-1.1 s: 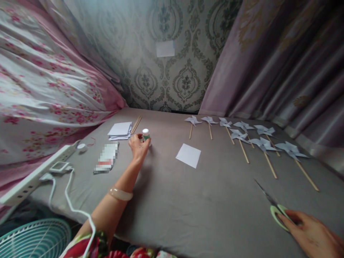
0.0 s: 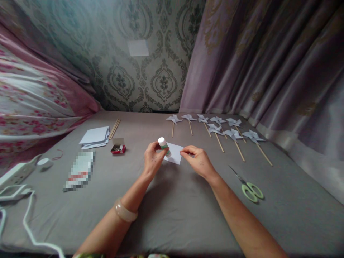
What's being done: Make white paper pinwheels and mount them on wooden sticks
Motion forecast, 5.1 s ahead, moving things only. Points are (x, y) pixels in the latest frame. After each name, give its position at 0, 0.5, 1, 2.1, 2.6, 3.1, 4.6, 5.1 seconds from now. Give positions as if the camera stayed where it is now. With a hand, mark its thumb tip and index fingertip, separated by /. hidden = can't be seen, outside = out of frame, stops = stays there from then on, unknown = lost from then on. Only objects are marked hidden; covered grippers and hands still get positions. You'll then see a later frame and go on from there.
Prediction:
green and white glue stick: (164, 147) (171, 153) (185, 146) (189, 148) (178, 146) (174, 146) stops
left hand: (167, 148)/(164, 145) (175, 155)/(170, 152) (159, 153)/(157, 154) (170, 158)/(170, 160) (173, 165)/(174, 162) (172, 165)/(174, 163) (175, 166)/(178, 159) (175, 166)/(177, 161)
right hand: (182, 152)/(179, 154) (172, 161)/(173, 154) (184, 151)/(185, 149) (191, 146)/(195, 144) (176, 145)/(180, 141) (173, 146)/(175, 142) (174, 145)/(177, 144) (172, 148)/(173, 146)

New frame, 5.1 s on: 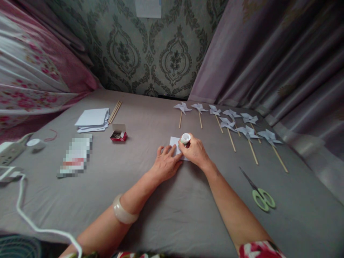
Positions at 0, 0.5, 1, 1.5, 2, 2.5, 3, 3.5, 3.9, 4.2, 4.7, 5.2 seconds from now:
green and white glue stick: (185, 141) (185, 142) (186, 141) (186, 140) (184, 140) (186, 141) (186, 140) (185, 141) (186, 140) (186, 140) (196, 135) (187, 138)
right hand: (180, 142)/(181, 140) (180, 142)/(181, 141) (180, 142)/(181, 141) (181, 141)/(183, 140) (180, 142)/(181, 140) (181, 142)/(181, 140) (181, 142)/(182, 139) (180, 142)/(181, 140) (181, 142)/(181, 140) (181, 142)/(182, 141) (192, 132)/(194, 132) (182, 138)/(184, 136)

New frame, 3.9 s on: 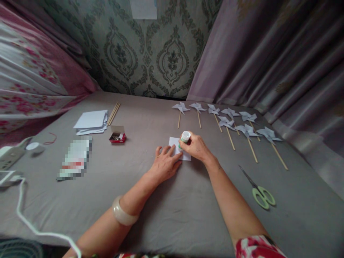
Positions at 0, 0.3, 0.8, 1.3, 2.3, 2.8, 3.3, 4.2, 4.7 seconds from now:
green and white glue stick: (184, 140) (184, 140) (194, 135) (186, 138) (183, 138) (184, 138) (183, 139) (201, 129) (178, 127)
left hand: (180, 162)/(182, 154) (180, 162)/(182, 154) (180, 161)/(183, 154) (180, 161)/(182, 155) (180, 162)/(183, 155) (180, 161)/(183, 155) (180, 162)/(183, 155) (180, 162)/(182, 157) (173, 142)/(167, 132)
right hand: (179, 142)/(179, 140) (179, 142)/(180, 140) (190, 132)/(192, 131) (180, 137)/(182, 135) (178, 139)/(179, 137) (179, 139)/(179, 137) (179, 140)/(179, 138) (196, 124)/(196, 125) (184, 125)/(182, 127)

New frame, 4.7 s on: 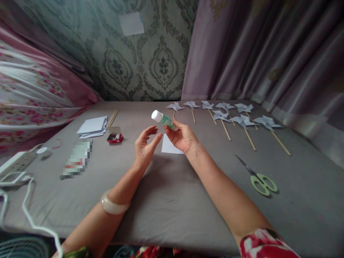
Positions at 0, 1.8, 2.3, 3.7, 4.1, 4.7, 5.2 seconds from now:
green and white glue stick: (165, 120) (117, 126) (123, 132) stops
left hand: (161, 135)/(156, 127) (123, 129)/(121, 128) (126, 132)/(123, 134) (165, 155)/(168, 151) (167, 154)/(166, 156) (173, 162)/(170, 162) (170, 161)/(171, 162)
right hand: (172, 118)/(171, 121) (190, 143)/(188, 140) (189, 143)/(188, 140) (177, 153)/(177, 152) (177, 154)/(176, 151) (174, 161)/(174, 163) (176, 160)/(176, 163)

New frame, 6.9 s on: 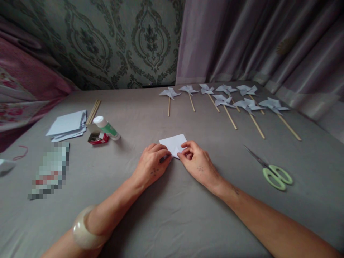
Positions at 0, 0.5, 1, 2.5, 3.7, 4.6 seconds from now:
left hand: (171, 156)/(172, 157) (172, 156)/(176, 155) (172, 156)/(178, 154) (173, 156)/(178, 153) (174, 158)/(174, 159) (175, 163)/(168, 163)
right hand: (179, 154)/(180, 147) (179, 154)/(181, 146) (179, 154)/(181, 145) (179, 154)/(180, 145) (186, 150)/(178, 150) (182, 151)/(174, 154)

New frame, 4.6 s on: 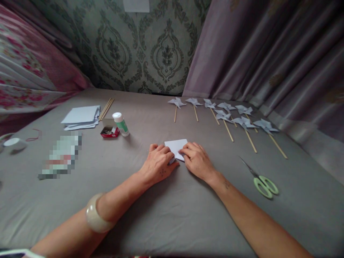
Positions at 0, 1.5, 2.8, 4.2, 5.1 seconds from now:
white paper square: (177, 149) (176, 145) (175, 144) (178, 143) (177, 141)
left hand: (178, 163)/(172, 162) (173, 155)/(171, 152) (175, 157)/(173, 158) (174, 149)/(175, 151) (174, 150)/(174, 152)
right hand: (186, 153)/(178, 155) (185, 156)/(179, 151) (182, 157)/(177, 153) (178, 153)/(178, 155) (179, 145)/(180, 148)

